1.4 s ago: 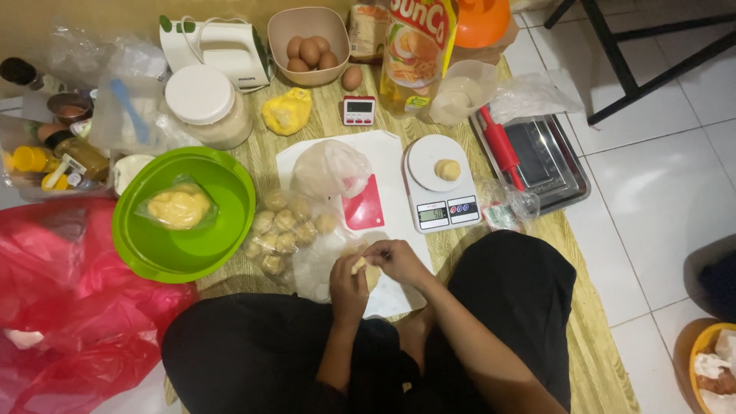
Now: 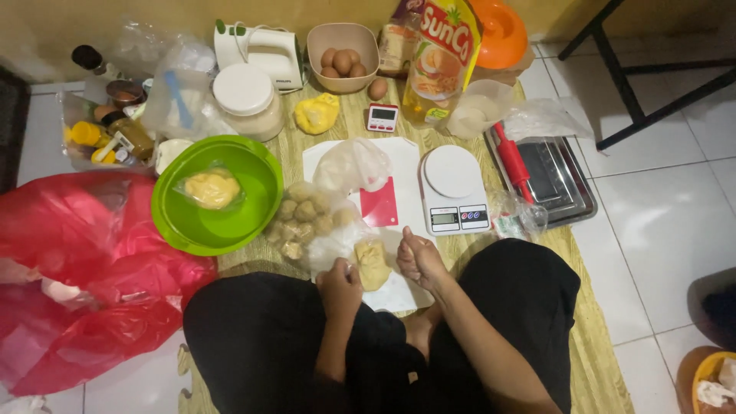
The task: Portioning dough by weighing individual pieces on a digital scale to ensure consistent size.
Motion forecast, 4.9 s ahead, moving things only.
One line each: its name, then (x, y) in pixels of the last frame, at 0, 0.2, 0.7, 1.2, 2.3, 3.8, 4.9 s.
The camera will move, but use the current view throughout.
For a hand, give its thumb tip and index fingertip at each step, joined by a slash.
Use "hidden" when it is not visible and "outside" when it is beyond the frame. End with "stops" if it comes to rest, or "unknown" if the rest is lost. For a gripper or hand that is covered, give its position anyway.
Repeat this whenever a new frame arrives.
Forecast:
small dough ball: hidden (400, 250) (372, 249) (395, 206) hidden (328, 251) (328, 251)
red dough scraper: (378, 204) (378, 204) (378, 204) (378, 204) (378, 204) (409, 225) (364, 245)
left hand: (354, 270)/(351, 272) (328, 269)/(321, 254) (335, 265)/(327, 251) (336, 264)/(327, 256) (339, 266)/(335, 259) (385, 276)/(366, 248) (380, 277)/(366, 246)
right hand: (411, 226)/(408, 251) (404, 237)/(392, 228) (357, 243)/(359, 244) (380, 202)/(379, 198) (354, 241)/(354, 232) (412, 244)/(422, 232) (379, 257)/(379, 250)

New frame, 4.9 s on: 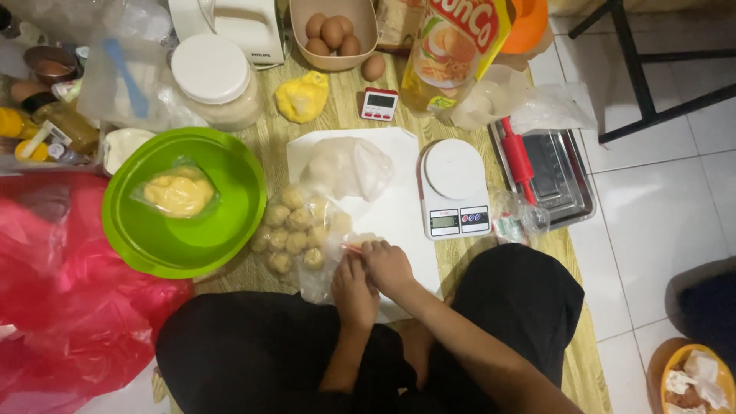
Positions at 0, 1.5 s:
red dough scraper: (353, 250) (405, 190)
left hand: (371, 285)/(357, 254) (369, 272)/(369, 269)
right hand: (370, 265)/(371, 257) (372, 229)/(368, 206)

